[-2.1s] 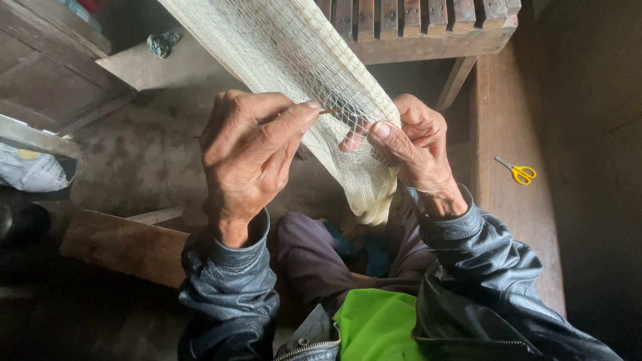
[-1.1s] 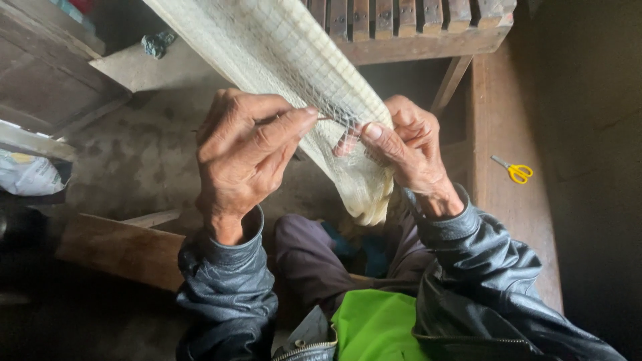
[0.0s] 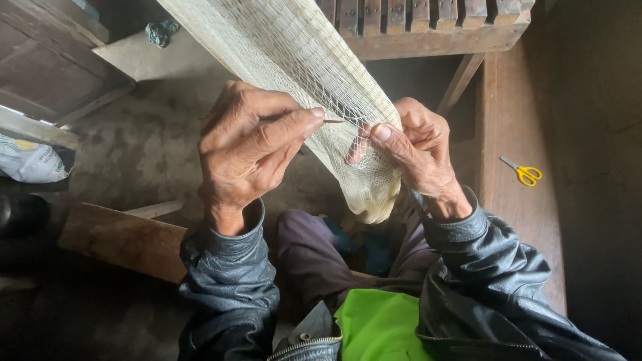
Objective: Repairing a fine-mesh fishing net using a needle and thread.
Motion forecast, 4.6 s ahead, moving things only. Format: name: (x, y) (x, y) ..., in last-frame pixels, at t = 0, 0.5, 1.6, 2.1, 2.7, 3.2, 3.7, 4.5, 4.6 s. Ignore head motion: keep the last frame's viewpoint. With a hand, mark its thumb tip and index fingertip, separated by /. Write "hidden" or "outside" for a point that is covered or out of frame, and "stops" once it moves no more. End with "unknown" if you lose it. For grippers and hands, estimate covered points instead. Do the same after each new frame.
white fine-mesh fishing net: (308, 75) (312, 76) (303, 76) (310, 77) (315, 86) (308, 79) (305, 79) (305, 90) (305, 91)
wooden netting needle wound with white thread: (275, 120) (276, 122) (288, 130) (373, 156) (249, 254) (264, 191) (272, 194) (303, 187) (302, 190)
left hand: (316, 117)/(317, 111) (315, 123)/(320, 119) (339, 141)/(340, 135) (431, 205)/(427, 191) (200, 320)/(216, 293) (199, 192)/(204, 178) (225, 177)/(241, 171) (298, 178)/(316, 172) (298, 178)/(315, 172)
right hand: (377, 131)/(375, 132) (378, 132)/(375, 136) (371, 143)/(371, 144) (383, 137)/(372, 151) (373, 140)/(369, 136) (374, 131)/(365, 124) (370, 134)/(360, 129) (353, 139)/(350, 126) (351, 140)/(349, 126)

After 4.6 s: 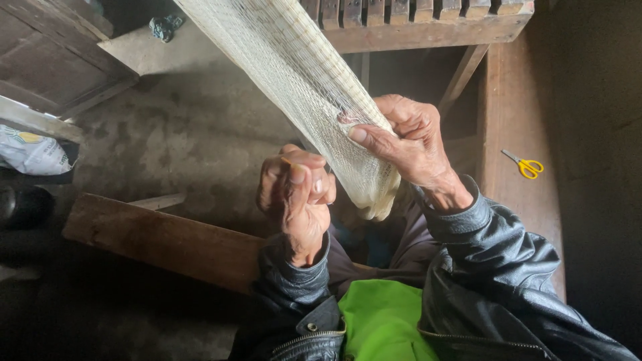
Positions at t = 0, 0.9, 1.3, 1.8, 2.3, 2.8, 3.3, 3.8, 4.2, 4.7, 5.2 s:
white fine-mesh fishing net: (306, 78) (308, 79) (304, 76) (309, 69) (319, 73) (321, 69) (323, 71) (325, 71) (325, 67) (326, 64) (321, 64)
wooden netting needle wound with white thread: (302, 178) (298, 201) (291, 204) (289, 193) (290, 198) (299, 203) (328, 212) (327, 213) (324, 215) (321, 204) (323, 203)
left hand: (298, 166)/(316, 161) (282, 194)/(304, 197) (271, 199)/(291, 203) (269, 185)/(290, 190) (262, 192)/(285, 194) (273, 197)/(294, 199) (309, 205)/(331, 209) (307, 204)/(327, 208) (301, 204)/(322, 211) (296, 189)/(318, 196) (295, 190)/(317, 197)
right hand: (352, 128)/(350, 114) (352, 128)/(346, 118) (349, 122)/(346, 121) (357, 113)/(349, 109) (363, 112)/(361, 105) (364, 102)/(362, 101) (356, 107)/(363, 102) (354, 108)/(362, 104) (354, 107)/(360, 103) (379, 108)/(365, 97) (367, 101)/(358, 101)

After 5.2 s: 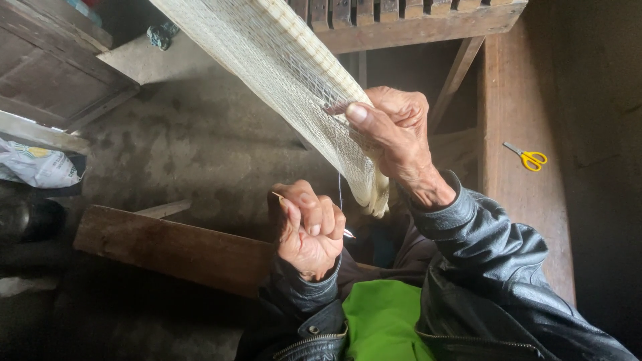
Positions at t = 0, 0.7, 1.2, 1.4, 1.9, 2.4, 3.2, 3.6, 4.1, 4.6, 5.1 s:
wooden netting needle wound with white thread: (312, 214) (304, 228) (341, 245) (358, 240) (273, 199) (217, 246) (269, 165) (274, 161) (276, 154) (283, 155) (311, 163)
left hand: (284, 202)/(306, 208) (273, 219)/(298, 225) (309, 240)/(341, 248) (329, 230)/(358, 239) (265, 200)/(297, 197) (224, 255)/(243, 232) (298, 158)/(297, 134) (312, 142)/(312, 134) (315, 133)/(314, 127) (323, 136)/(321, 130) (345, 146)/(347, 135)
right hand: (349, 110)/(340, 110) (339, 110)/(345, 112) (332, 115)/(335, 114) (331, 119)/(330, 118) (340, 123)/(338, 120) (332, 120)/(331, 116) (333, 121)/(333, 116) (333, 119)/(333, 114) (361, 115)/(338, 106) (335, 111)/(336, 105) (334, 106)/(336, 102)

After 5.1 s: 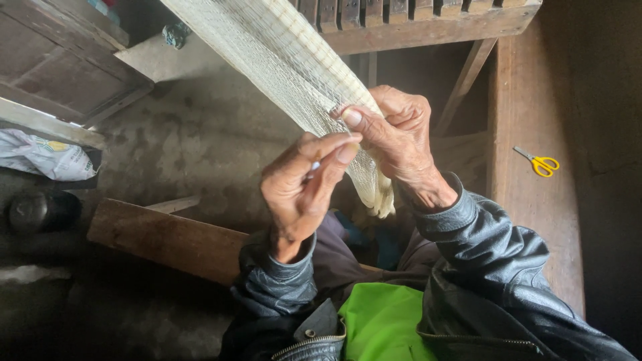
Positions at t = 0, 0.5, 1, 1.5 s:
wooden netting needle wound with white thread: (314, 164) (287, 171) (219, 185) (150, 222)
left hand: (348, 149)/(350, 138) (322, 156)/(329, 139) (207, 182)/(246, 152) (133, 228)/(176, 204)
right hand: (339, 109)/(341, 104) (344, 114)/(339, 108) (342, 118)/(342, 109) (337, 122)/(337, 110)

